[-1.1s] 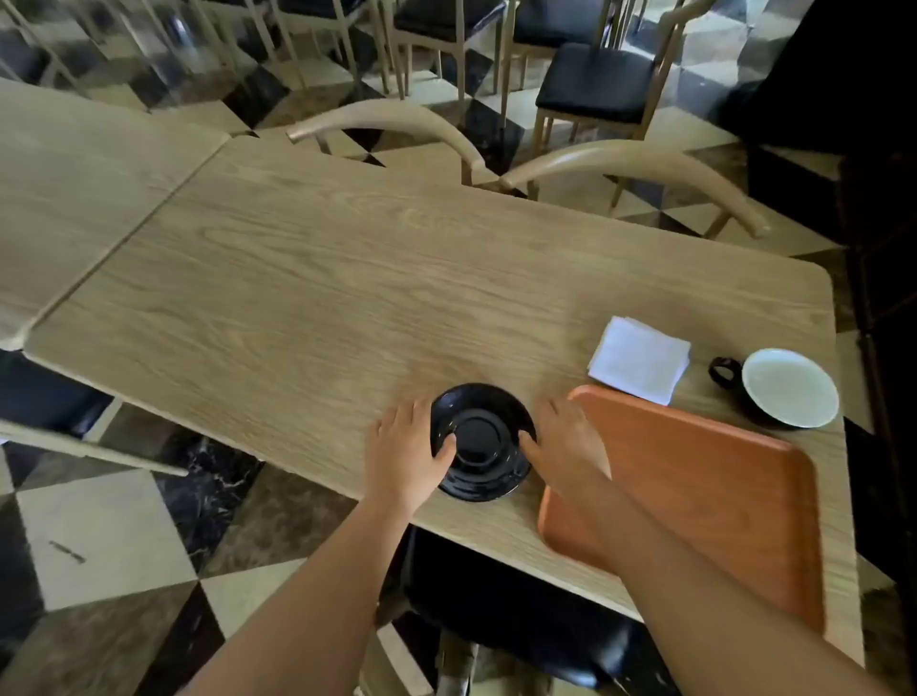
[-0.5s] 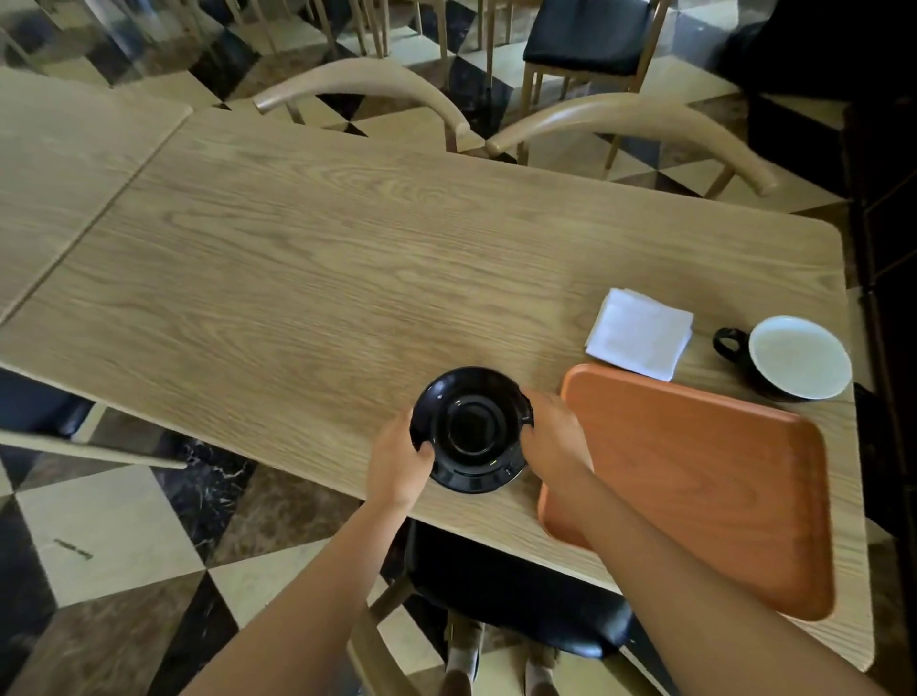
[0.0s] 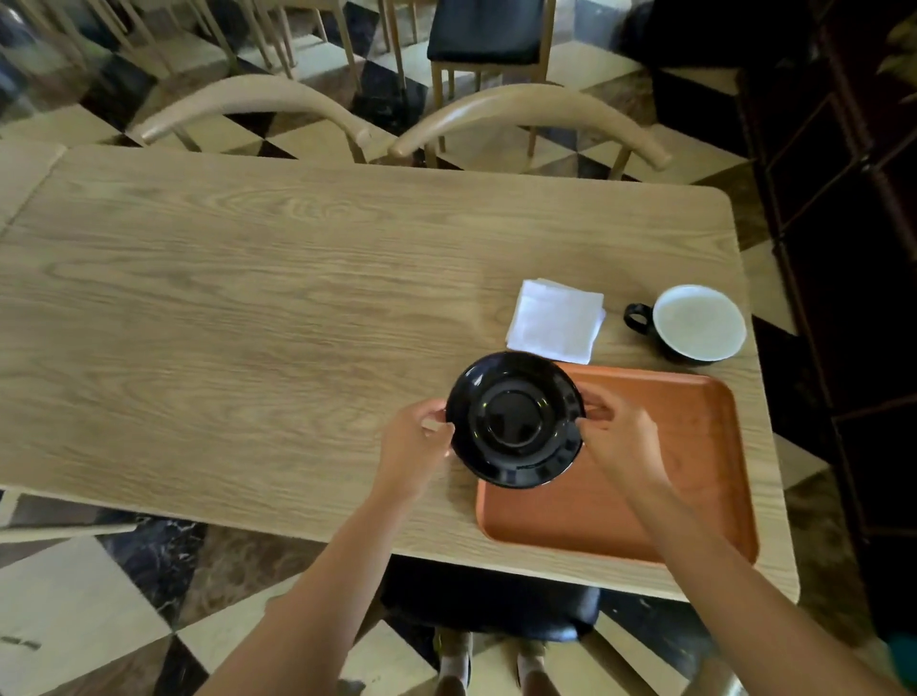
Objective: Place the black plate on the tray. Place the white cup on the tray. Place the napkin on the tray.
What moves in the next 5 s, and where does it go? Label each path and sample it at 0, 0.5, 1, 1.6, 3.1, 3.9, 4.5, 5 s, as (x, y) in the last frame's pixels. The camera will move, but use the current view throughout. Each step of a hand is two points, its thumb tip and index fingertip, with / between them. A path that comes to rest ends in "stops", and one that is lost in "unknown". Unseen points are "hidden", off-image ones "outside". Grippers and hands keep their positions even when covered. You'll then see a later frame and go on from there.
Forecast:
black plate: (514, 419) (549, 419) (547, 421) (558, 422) stops
white cup with black outside: (695, 326) (695, 326) (695, 326) (695, 326) (713, 401) (726, 394) stops
left hand: (447, 424)/(454, 401) (484, 419)/(492, 415) (481, 411)/(480, 397) (650, 356)/(673, 300) (675, 437)/(671, 392) (577, 373)/(592, 330) (538, 326)/(524, 293) (545, 311)/(551, 312)
right hand: (578, 421)/(561, 387) (608, 429)/(594, 396) (604, 425)/(601, 401) (714, 372)/(720, 325) (741, 443)/(738, 433) (635, 357)/(641, 333) (579, 344)/(571, 308) (583, 343)/(572, 303)

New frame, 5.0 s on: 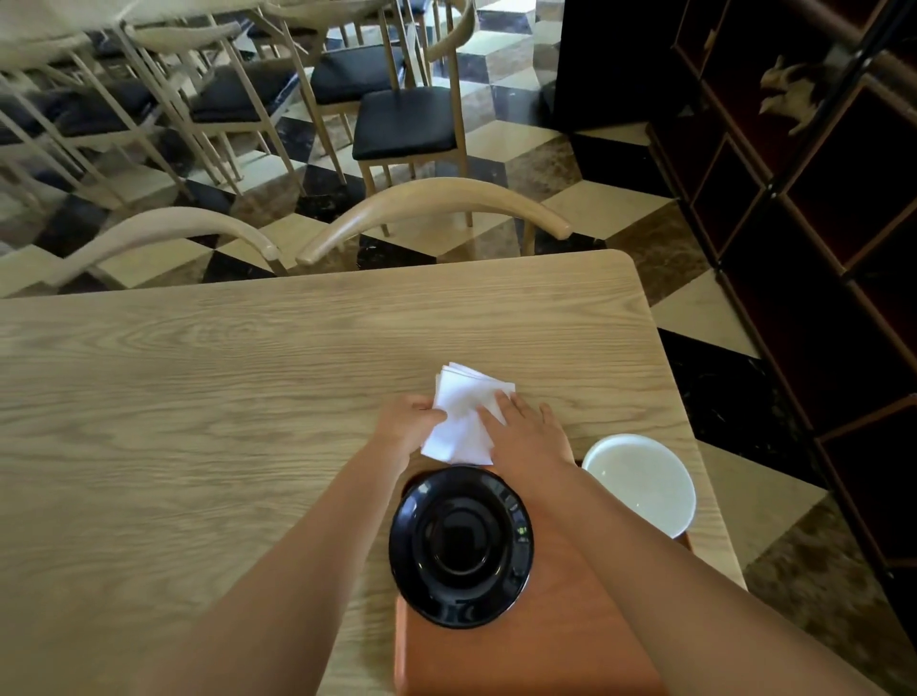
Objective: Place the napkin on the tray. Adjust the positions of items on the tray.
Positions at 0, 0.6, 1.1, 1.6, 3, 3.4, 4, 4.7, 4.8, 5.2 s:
black plate: (460, 544) (460, 544) (460, 544) (460, 544) (464, 608) (457, 625) (480, 620) stops
white cup with black outside: (639, 487) (639, 487) (639, 487) (639, 487) (639, 487) (639, 487) (635, 490) (602, 496) stops
folded white napkin: (467, 415) (540, 517) (627, 648) (627, 639) (641, 656) stops
left hand: (445, 414)/(449, 415) (487, 527)/(496, 496) (585, 667)/(592, 645) (586, 686)/(587, 639) outside/(466, 642) (498, 685)/(476, 608) (611, 539)/(594, 485) (568, 549)/(559, 511) (571, 547)/(556, 512) (588, 608)/(577, 544)
right hand: (495, 440)/(478, 397) (600, 497)/(594, 445) (677, 661)/(655, 618) (680, 670)/(668, 633) (532, 687)/(520, 634) (536, 655)/(527, 608) (656, 551)/(654, 489) (641, 559)/(636, 522) (638, 558)/(632, 522) (666, 603)/(668, 546)

